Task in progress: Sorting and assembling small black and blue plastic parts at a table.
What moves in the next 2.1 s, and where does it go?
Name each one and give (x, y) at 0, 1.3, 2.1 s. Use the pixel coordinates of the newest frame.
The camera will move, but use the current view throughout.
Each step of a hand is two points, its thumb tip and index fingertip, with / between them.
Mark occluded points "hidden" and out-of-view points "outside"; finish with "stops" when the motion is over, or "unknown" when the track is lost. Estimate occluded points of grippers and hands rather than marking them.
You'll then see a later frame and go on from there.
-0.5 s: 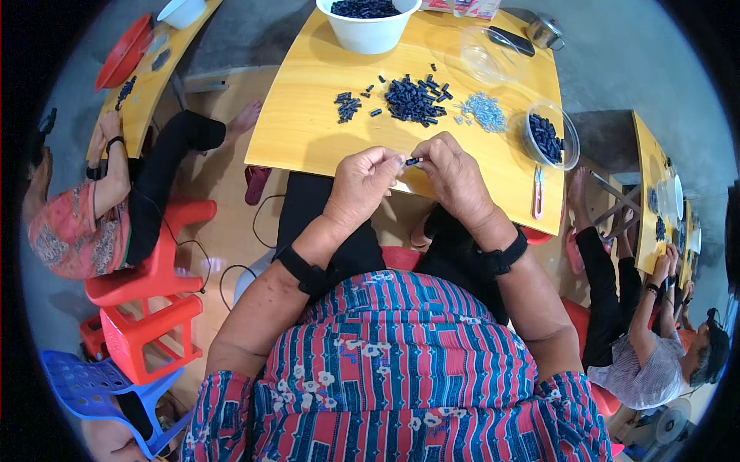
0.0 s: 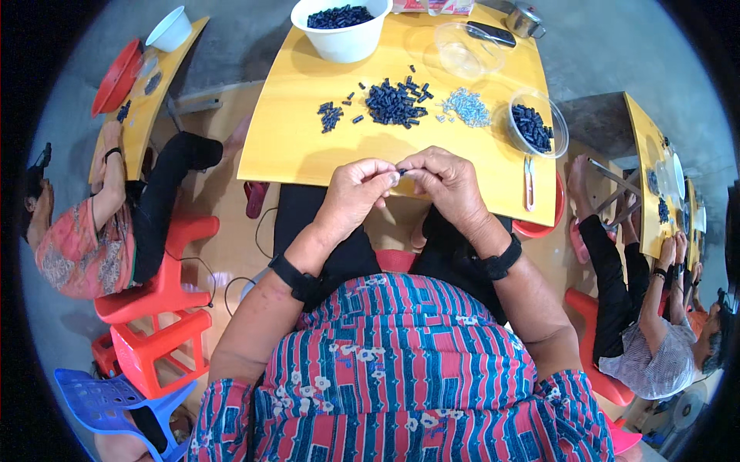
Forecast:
tiny pale blue plastic insert: hidden (443, 122) (402, 159)
right hand: (408, 177)/(401, 170) (453, 129)/(451, 124) (410, 161)/(410, 152)

